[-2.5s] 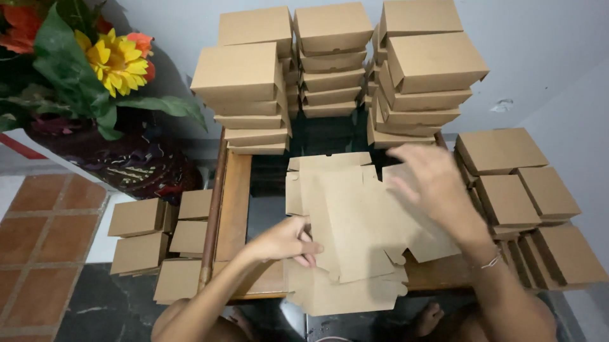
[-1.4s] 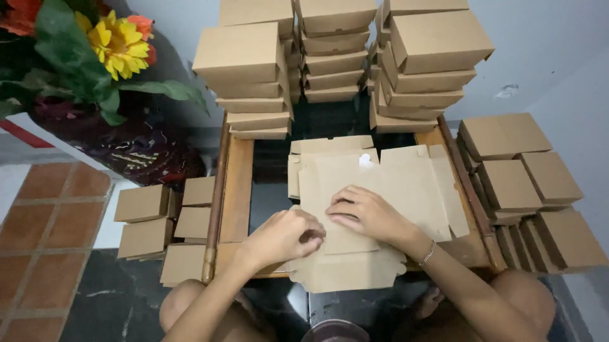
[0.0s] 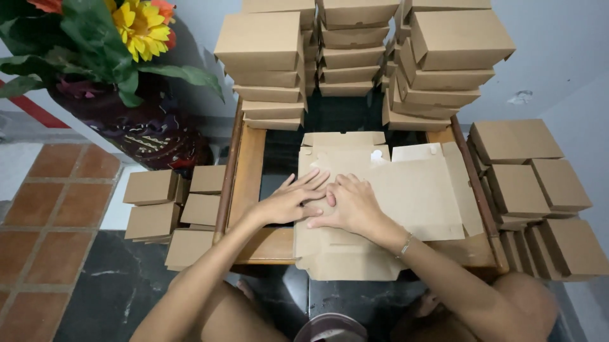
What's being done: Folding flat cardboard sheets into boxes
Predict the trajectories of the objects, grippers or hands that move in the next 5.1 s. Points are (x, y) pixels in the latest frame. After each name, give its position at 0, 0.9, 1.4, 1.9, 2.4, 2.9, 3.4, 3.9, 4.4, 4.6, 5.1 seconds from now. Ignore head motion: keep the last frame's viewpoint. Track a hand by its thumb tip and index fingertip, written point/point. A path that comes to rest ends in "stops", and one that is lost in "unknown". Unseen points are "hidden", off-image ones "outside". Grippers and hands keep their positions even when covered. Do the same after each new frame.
flat brown cardboard box blank: (383, 201) (386, 197) (393, 195) (393, 194) (373, 187) (371, 188) (370, 184) stops
left hand: (324, 214)/(333, 190) (323, 212)/(327, 196) (326, 202)/(325, 200) (320, 215)/(317, 218) (301, 219)/(314, 217) (326, 248)/(319, 219) (335, 214)/(328, 215) (325, 207)/(318, 190) stops
right hand: (311, 227)/(335, 209) (338, 226)/(345, 208) (369, 256)/(356, 217) (366, 253)/(359, 224) (381, 228)/(365, 223) (356, 242)/(358, 224) (359, 210)/(360, 213) (356, 215)/(366, 200) (340, 219)/(358, 202) (328, 217)/(350, 202) (316, 219)/(340, 204)

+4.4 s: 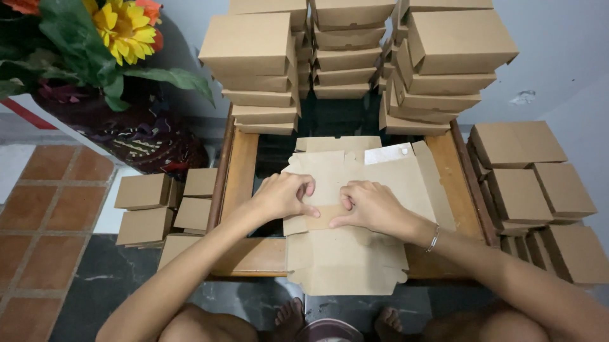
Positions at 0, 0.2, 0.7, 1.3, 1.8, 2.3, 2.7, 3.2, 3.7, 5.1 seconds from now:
flat brown cardboard box blank: (364, 188) (364, 188) (363, 190) (363, 189) (365, 188) (364, 188) (363, 189) (363, 188) (365, 194) (350, 195)
left hand: (316, 218)/(309, 199) (316, 217)/(308, 199) (315, 218)/(305, 199) (314, 217)/(307, 199) (315, 218)/(307, 199) (314, 218)/(304, 197) (314, 218)/(302, 198) (314, 218)/(304, 199) (337, 228)/(336, 212) (347, 226)/(353, 191)
right hand: (332, 230)/(351, 212) (320, 228)/(342, 212) (307, 231)/(332, 214) (338, 233)/(365, 214) (346, 230)/(370, 216) (327, 232)/(349, 214) (304, 231)/(328, 212) (343, 232)/(366, 214) (358, 261)/(365, 232) (358, 233)/(370, 217)

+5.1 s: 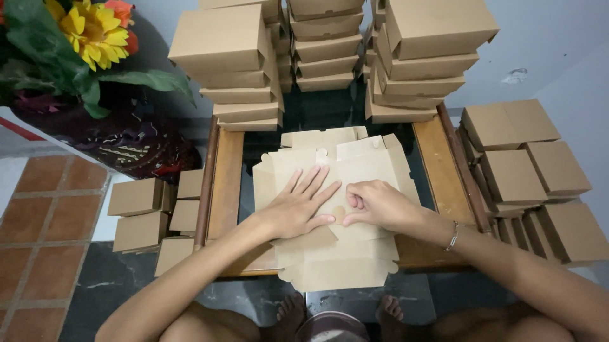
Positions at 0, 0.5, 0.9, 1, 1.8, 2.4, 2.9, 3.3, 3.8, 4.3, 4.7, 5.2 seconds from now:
flat brown cardboard box blank: (337, 188) (336, 188) (336, 186) (337, 188) (336, 190) (333, 190) (300, 182) (296, 191) stops
left hand: (335, 219)/(340, 184) (332, 213)/(341, 185) (328, 209)/(334, 179) (328, 210)/(334, 179) (331, 213)/(336, 179) (336, 223)/(341, 218) (307, 223)/(308, 218) (325, 249)/(310, 225) (324, 221)/(323, 223) (322, 215)/(321, 213) (318, 215)/(301, 200) (316, 210)/(301, 200)
right hand: (347, 226)/(358, 209) (334, 225)/(350, 209) (325, 224)/(346, 208) (327, 224)/(349, 207) (361, 235)/(376, 217) (378, 248)/(385, 226) (364, 219)/(365, 214) (348, 230)/(358, 224) (351, 214)/(355, 218) (353, 218)/(359, 204) (351, 220)/(360, 200) (326, 222)/(340, 199)

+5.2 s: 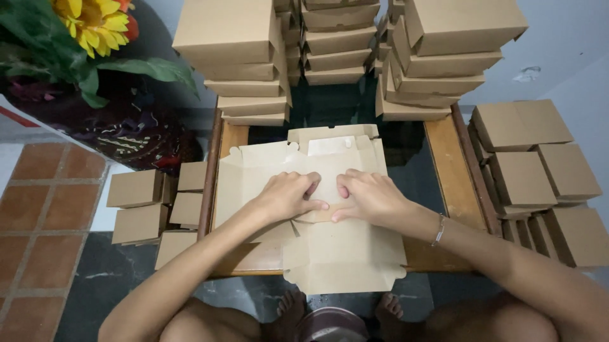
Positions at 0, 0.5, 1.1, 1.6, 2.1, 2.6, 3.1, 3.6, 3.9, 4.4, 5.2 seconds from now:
flat brown cardboard box blank: (303, 184) (303, 185) (302, 185) (303, 184) (302, 185) (282, 201) stops
left hand: (323, 209)/(308, 199) (323, 208)/(307, 197) (322, 210)/(304, 197) (322, 211)/(304, 197) (325, 211)/(313, 197) (320, 228)/(311, 229) (342, 219)/(335, 228) (357, 225)/(357, 182) (354, 213)/(360, 182) (352, 211)/(351, 171) (346, 205)/(350, 172)
right hand: (333, 221)/(348, 198) (314, 222)/(330, 202) (340, 225)/(361, 198) (363, 224)/(386, 196) (377, 236)/(391, 206) (365, 239)/(370, 225) (358, 229)/(361, 225) (352, 213)/(360, 207) (353, 217)/(362, 202) (353, 220)/(363, 201) (354, 223)/(376, 201)

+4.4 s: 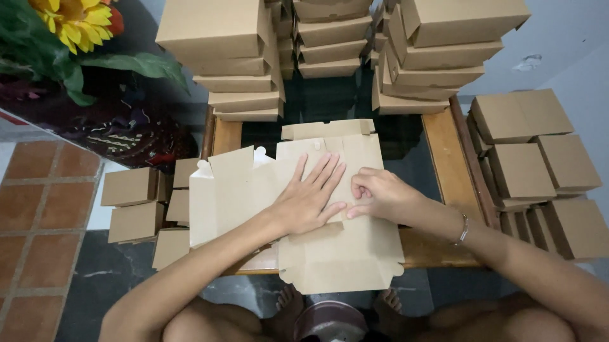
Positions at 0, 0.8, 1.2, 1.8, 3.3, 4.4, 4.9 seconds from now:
flat brown cardboard box blank: (276, 195) (275, 196) (275, 194) (275, 196) (248, 212) (351, 174) (380, 193)
left hand: (347, 208)/(346, 167) (341, 202)/(345, 168) (341, 202)/(346, 168) (341, 202)/(344, 167) (271, 140)/(262, 151) (265, 184)/(254, 165) (301, 244)/(281, 234)
right hand: (349, 217)/(359, 197) (350, 219)/(371, 197) (354, 216)/(374, 200) (337, 222)/(351, 197) (366, 216)/(382, 203) (418, 155)/(417, 153) (398, 146)/(403, 116)

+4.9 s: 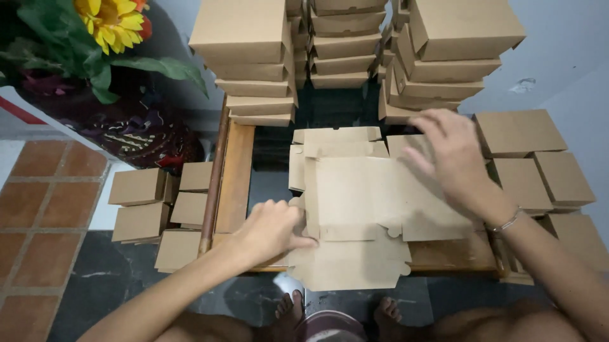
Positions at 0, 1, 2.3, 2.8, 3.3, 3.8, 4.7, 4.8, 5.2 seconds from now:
left hand: (311, 242)/(292, 232) (324, 226)/(328, 209) (322, 218)/(329, 185) (321, 220)/(327, 186) (321, 222)/(326, 186) (324, 232)/(323, 214) (324, 235)/(319, 237) (324, 230)/(322, 232) (324, 220)/(319, 221)
right hand: (407, 151)/(412, 124) (347, 238)/(343, 231) (323, 233)/(333, 222) (310, 232)/(331, 219) (321, 238)/(341, 218) (376, 262)/(368, 222) (357, 230)/(359, 226) (356, 225)/(359, 225) (357, 221)/(365, 216)

